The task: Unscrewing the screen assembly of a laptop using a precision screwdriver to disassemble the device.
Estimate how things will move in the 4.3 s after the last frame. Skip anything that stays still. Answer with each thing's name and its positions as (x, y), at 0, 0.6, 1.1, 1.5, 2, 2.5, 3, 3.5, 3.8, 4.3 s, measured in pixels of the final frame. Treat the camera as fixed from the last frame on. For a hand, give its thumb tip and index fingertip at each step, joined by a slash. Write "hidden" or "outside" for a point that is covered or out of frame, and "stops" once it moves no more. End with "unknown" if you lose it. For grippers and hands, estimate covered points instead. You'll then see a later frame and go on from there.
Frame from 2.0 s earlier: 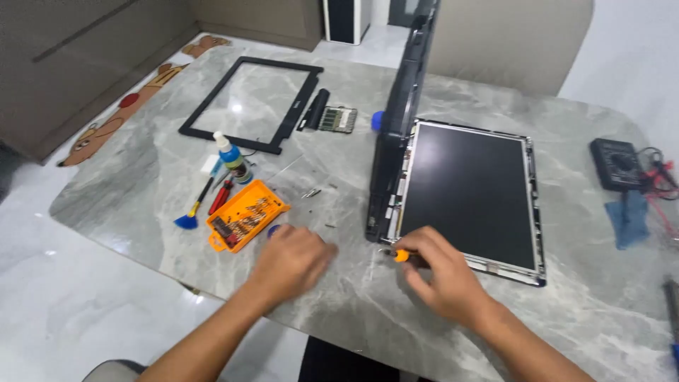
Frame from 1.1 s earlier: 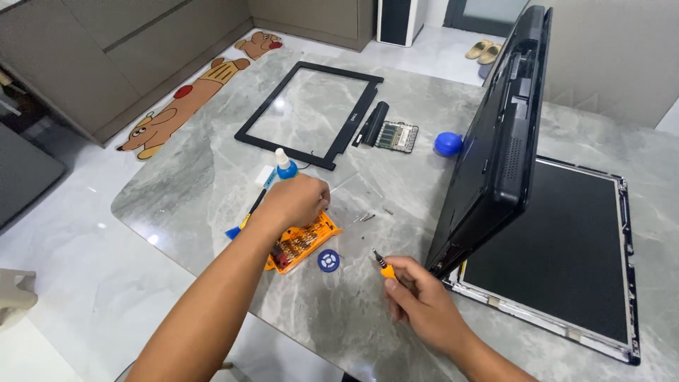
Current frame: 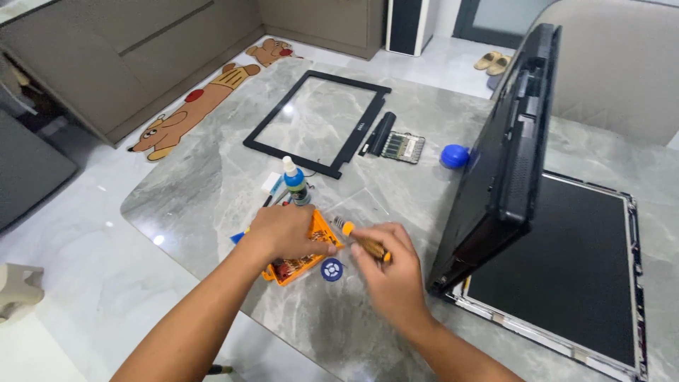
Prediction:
orange and black precision screwdriver: (363, 240) (343, 195) (341, 197) (351, 207) (450, 299) (610, 367) outside outside outside outside
left hand: (340, 253)/(304, 233) (326, 259)/(307, 217) (324, 257)/(307, 214) (307, 221)/(311, 207) (385, 275)/(393, 269) (513, 340)/(523, 331) outside outside outside outside
right hand: (358, 249)/(354, 234) (336, 201)/(343, 183) (333, 203)/(340, 186) (344, 213)/(351, 194) (438, 306)/(456, 287) (611, 375)/(624, 357) outside outside outside outside

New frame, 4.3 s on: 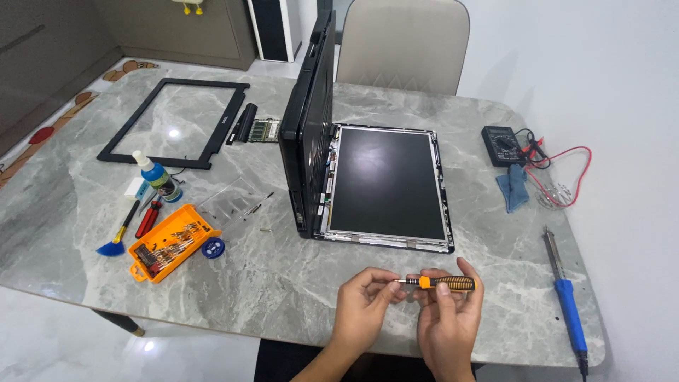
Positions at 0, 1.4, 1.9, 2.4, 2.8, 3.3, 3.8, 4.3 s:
orange and black precision screwdriver: (441, 282) (423, 278) (429, 276) (438, 276) (426, 270) (423, 268) (422, 264) (427, 260)
left hand: (398, 283)/(399, 280) (387, 264)/(389, 260) (383, 259)/(384, 240) (399, 241)/(410, 221) (399, 238)/(418, 225) (398, 238)/(417, 228) (403, 235)/(421, 227) (409, 233)/(424, 222)
right hand: (441, 285)/(457, 261) (424, 284)/(432, 274) (430, 283)/(438, 275) (432, 279)/(445, 282) (421, 273)/(429, 281) (418, 271)/(425, 279) (418, 267)/(423, 270) (424, 261)/(428, 264)

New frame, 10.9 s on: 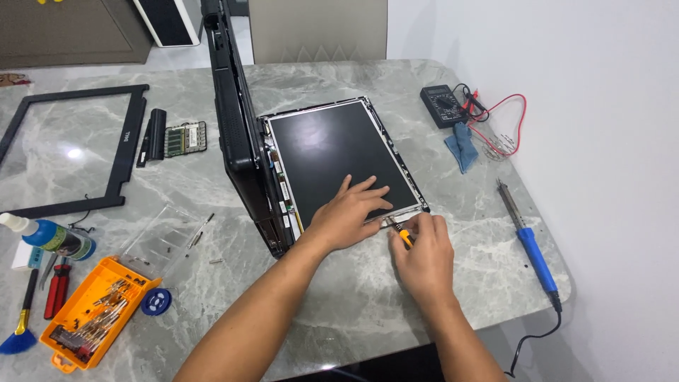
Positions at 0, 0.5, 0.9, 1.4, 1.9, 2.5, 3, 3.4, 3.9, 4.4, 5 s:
orange and black precision screwdriver: (405, 238) (403, 237) (403, 234) (412, 233) (438, 242) (467, 226) (470, 197) (441, 204) (437, 204) (434, 204) (441, 206)
black laptop with exposed screen: (299, 153) (299, 153) (299, 153) (299, 153) (300, 154) (292, 160) stops
left hand: (379, 223)/(389, 209) (380, 223)/(389, 209) (380, 223)/(389, 209) (382, 223)/(388, 205) (380, 227)/(392, 212) (385, 240)/(393, 219) (411, 252)/(417, 238) (408, 248)/(416, 238) stops
right hand: (392, 235)/(409, 229) (393, 236)/(404, 230) (395, 232)/(401, 231) (407, 227)/(404, 223) (450, 221)/(436, 216) (467, 230)/(470, 221) (464, 203)/(483, 172) (436, 212)/(441, 178) (431, 214)/(435, 180) (425, 216)/(428, 185) (435, 203)/(439, 186)

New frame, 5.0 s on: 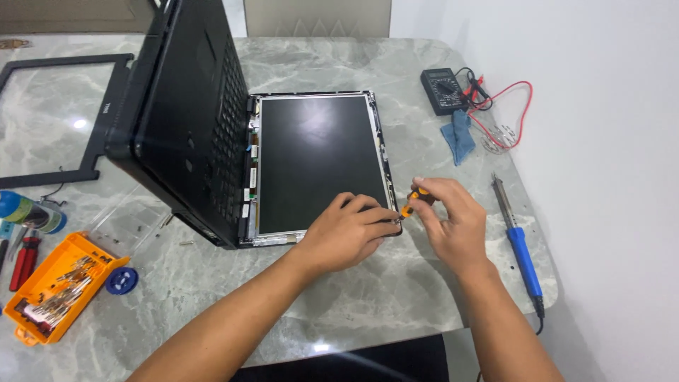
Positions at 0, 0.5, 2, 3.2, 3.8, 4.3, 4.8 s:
orange and black precision screwdriver: (416, 201) (406, 201) (415, 202) (416, 218) (437, 232) (420, 247) (314, 294)
left hand: (382, 240)/(393, 231) (381, 240)/(392, 232) (382, 240)/(393, 231) (380, 240)/(388, 234) (379, 239)/(389, 235) (389, 229)/(392, 206) (262, 277)/(265, 275)
right hand: (410, 197)/(415, 180) (406, 193)/(402, 181) (409, 202)/(417, 186) (406, 223)/(404, 221) (420, 196)/(416, 195) (401, 209)/(394, 215) (286, 273)/(277, 277)

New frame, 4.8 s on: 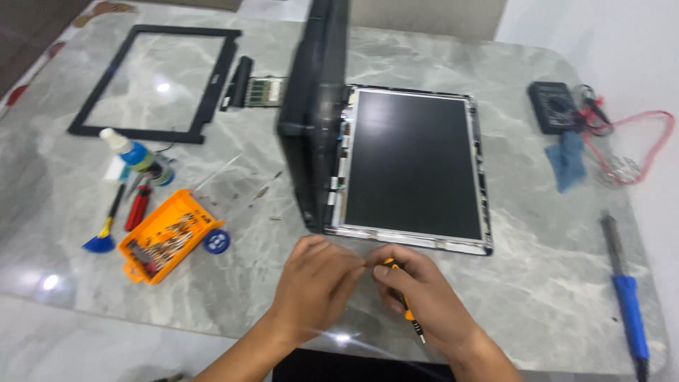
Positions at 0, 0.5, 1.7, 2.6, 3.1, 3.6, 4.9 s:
orange and black precision screwdriver: (402, 297) (350, 298) (324, 292) (192, 193) (193, 196) (186, 187) (201, 199)
left hand: (360, 269)/(361, 267) (210, 212)/(204, 211) (212, 174)/(210, 178) (167, 229)/(169, 210) (165, 228)/(167, 209) (173, 214)/(173, 194) (188, 209)/(195, 207)
right hand: (376, 269)/(365, 271) (339, 286)/(334, 276) (316, 292)/(327, 276) (196, 202)/(185, 173) (197, 204)/(184, 176) (196, 191)/(189, 164) (209, 209)/(208, 182)

